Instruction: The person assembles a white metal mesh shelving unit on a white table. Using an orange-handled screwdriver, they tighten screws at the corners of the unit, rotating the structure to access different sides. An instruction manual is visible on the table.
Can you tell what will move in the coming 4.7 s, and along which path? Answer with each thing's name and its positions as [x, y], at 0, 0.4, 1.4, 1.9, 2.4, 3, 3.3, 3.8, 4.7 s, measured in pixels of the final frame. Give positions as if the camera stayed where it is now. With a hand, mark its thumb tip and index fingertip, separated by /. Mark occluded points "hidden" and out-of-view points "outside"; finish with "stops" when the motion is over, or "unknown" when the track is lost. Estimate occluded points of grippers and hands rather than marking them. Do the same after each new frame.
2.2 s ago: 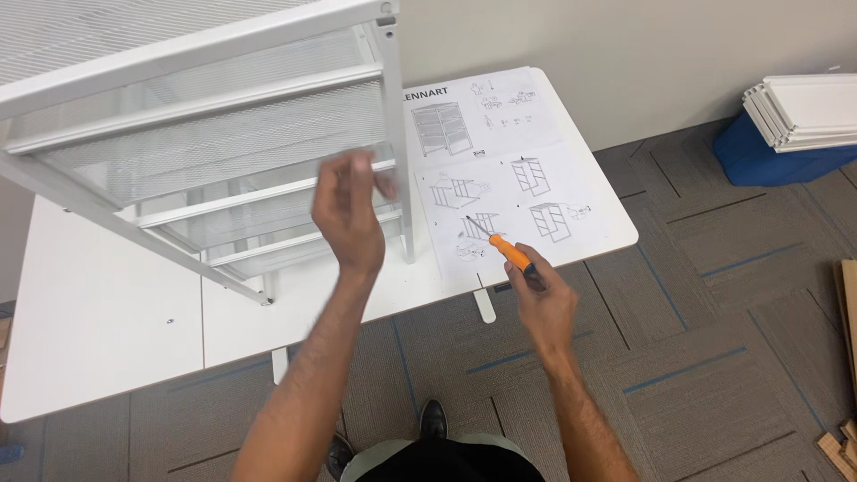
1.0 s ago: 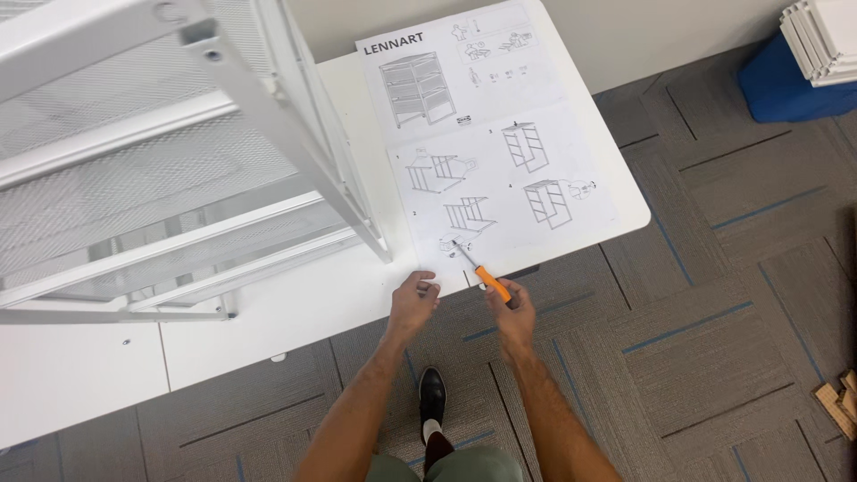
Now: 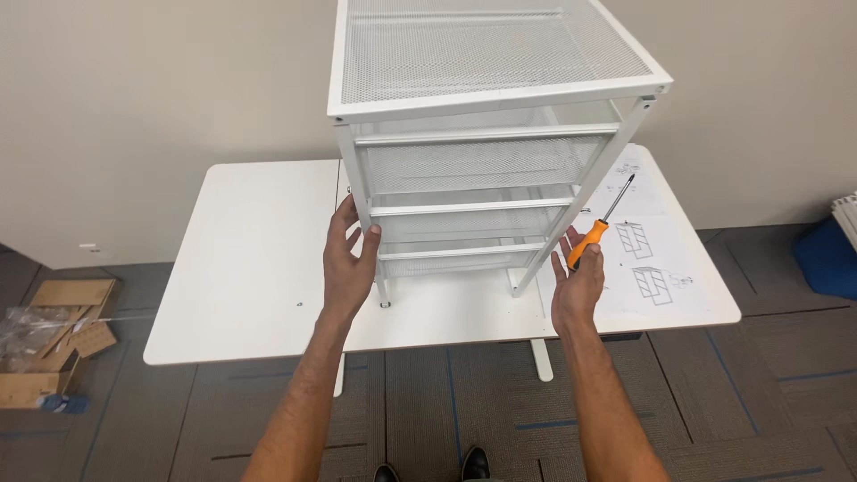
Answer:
white mesh shelving unit: [475, 147] [478, 147] [465, 154] [469, 149] [465, 147] [455, 143] [457, 145] [450, 153] [438, 157]
orange-handled screwdriver: [595, 233] [598, 224] [601, 197] [595, 202] [593, 198] [590, 165] [575, 196] [474, 272] [470, 285]
left hand: [376, 226]/[353, 195] [373, 220]/[364, 203] [387, 239]/[375, 225] [394, 242]/[380, 230] [394, 244]/[380, 231] [441, 253]/[428, 240] [443, 253]/[428, 239] [326, 195]/[328, 187] [333, 166]/[333, 154]
right hand: [600, 249]/[577, 236] [601, 237]/[580, 227] [607, 210]/[585, 204] [599, 216]/[582, 211] [597, 211]/[582, 206] [597, 174]/[583, 173] [569, 205]/[569, 204] [435, 272]/[453, 259] [449, 274]/[459, 264]

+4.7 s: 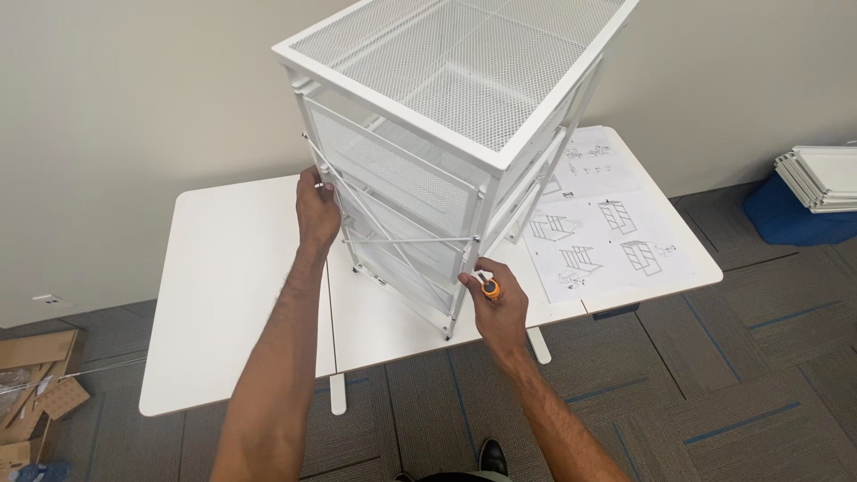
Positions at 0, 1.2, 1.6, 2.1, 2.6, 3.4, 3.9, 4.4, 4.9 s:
white mesh shelving unit: [435, 161] [466, 155] stops
orange-handled screwdriver: [489, 285] [567, 223] [569, 223] [571, 252] [585, 271] [613, 230] [618, 224] [605, 226] [615, 227]
left hand: [325, 181]/[323, 169] [372, 248]/[361, 233] [372, 248]/[361, 233] [383, 252]/[364, 229] [434, 251]/[428, 239] [503, 222]/[509, 212] [488, 228]/[504, 215] stops
right hand: [467, 277]/[474, 265] [548, 218]/[554, 205] [547, 219]/[553, 205] [552, 250]/[571, 243] [590, 292]/[589, 274] [612, 243]/[621, 227] [623, 230]/[632, 211] [603, 240]/[609, 220] [609, 245]/[624, 217]

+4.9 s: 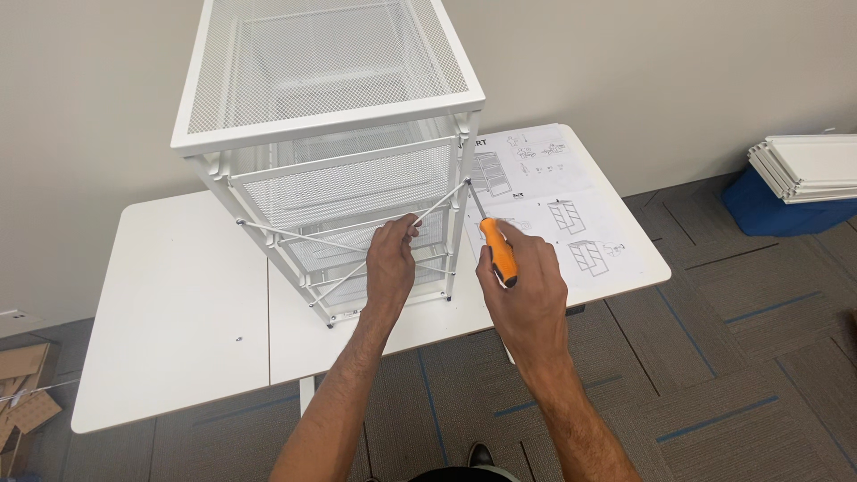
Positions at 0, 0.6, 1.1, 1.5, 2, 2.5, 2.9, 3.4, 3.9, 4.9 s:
right hand: [488, 251]/[500, 223] [501, 250]/[504, 222] [497, 264]/[498, 236] [493, 267]/[510, 234] [508, 260]/[507, 239] [503, 274]/[501, 245] [497, 280]/[517, 249] [507, 271]/[504, 248] [509, 277]/[512, 251] [508, 269]/[504, 249]

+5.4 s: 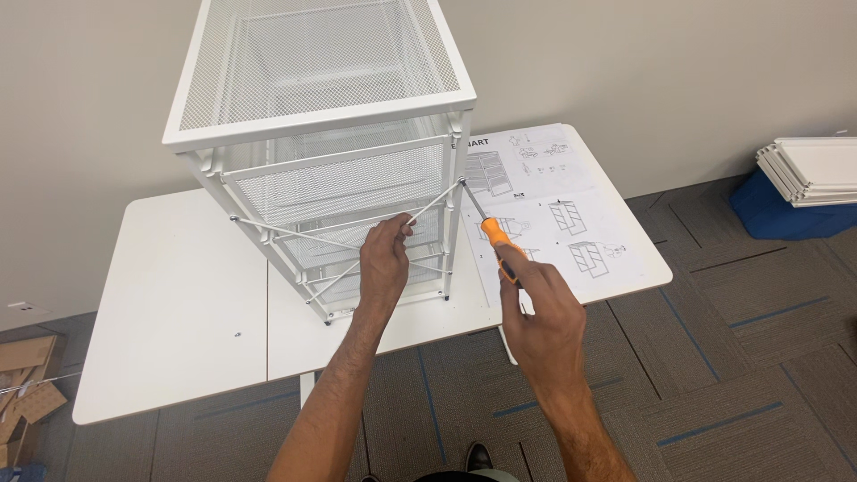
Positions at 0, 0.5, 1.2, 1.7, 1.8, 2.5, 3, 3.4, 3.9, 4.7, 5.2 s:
right hand: [506, 276]/[502, 248] [507, 272]/[516, 240] [502, 277]/[509, 242] [504, 272]/[525, 238] [502, 274]/[518, 242] [493, 276]/[514, 244] stops

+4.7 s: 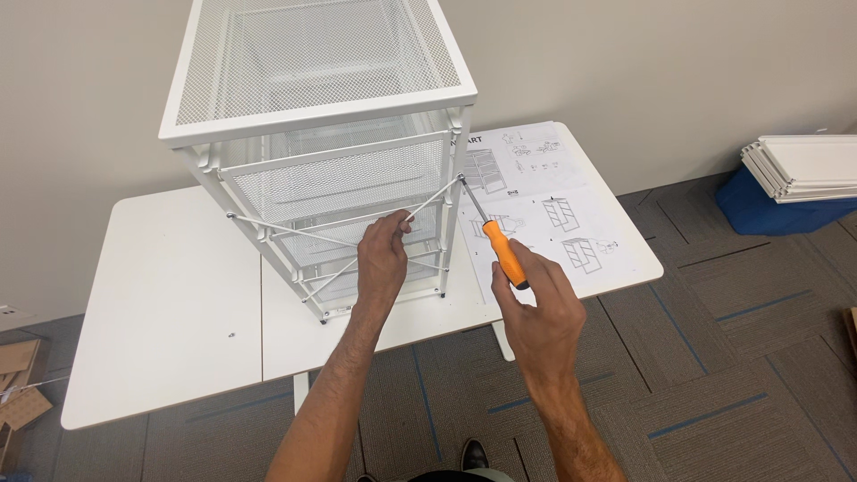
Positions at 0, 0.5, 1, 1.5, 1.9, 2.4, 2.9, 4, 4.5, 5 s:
orange-handled screwdriver: [493, 233] [493, 234] [496, 230] [494, 231] [497, 230] [497, 231] [515, 243] [526, 277] [535, 267] [532, 276]
small metal screw: [461, 177] [461, 177] [461, 177] [460, 177] [464, 177] [464, 177] [481, 191] [498, 262] [498, 257] [498, 252]
left hand: [399, 228]/[410, 216] [398, 228]/[409, 216] [399, 225]/[410, 215] [401, 224]/[410, 215] [402, 224]/[410, 216] [402, 224]/[410, 216] [403, 227]/[410, 215] [491, 279]/[490, 267] [487, 272]/[486, 270] [472, 306]/[470, 306]
right hand: [499, 268]/[513, 240] [499, 269]/[511, 241] [497, 267]/[511, 236] [501, 264]/[519, 235] [505, 266]/[518, 239] [507, 265]/[519, 240] [523, 278]/[538, 253] [529, 285]/[533, 279] [543, 270]/[544, 269] [546, 278]/[536, 288]

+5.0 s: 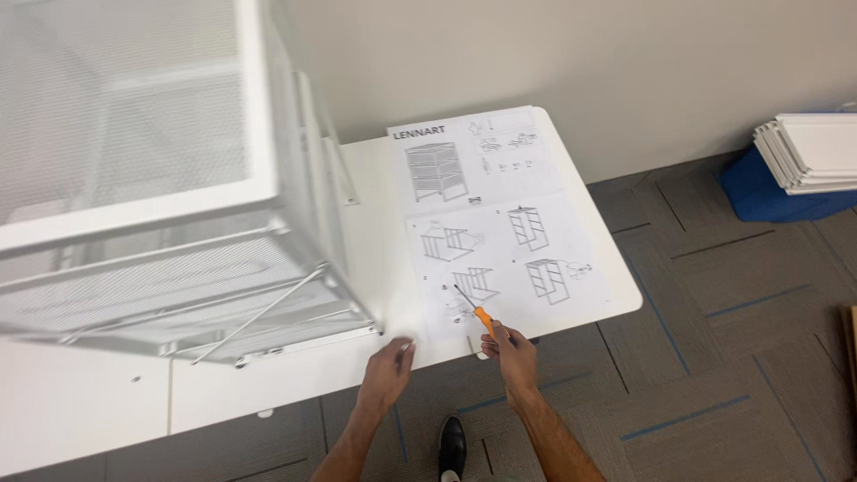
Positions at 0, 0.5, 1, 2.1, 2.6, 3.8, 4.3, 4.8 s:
orange-handled screwdriver: [482, 316] [362, 414] [125, 439] outside outside outside outside outside
left hand: [413, 347]/[414, 341] [125, 381]/[120, 366] [40, 345]/[51, 299] [105, 310]/[100, 283] [101, 311]/[97, 282] [110, 308]/[103, 281] [110, 308]/[111, 280] [112, 311]/[111, 281]
right hand: [496, 323]/[488, 328] [362, 427]/[369, 424] outside/[164, 431] outside/[13, 456] outside/[2, 459] outside outside/[14, 413] outside

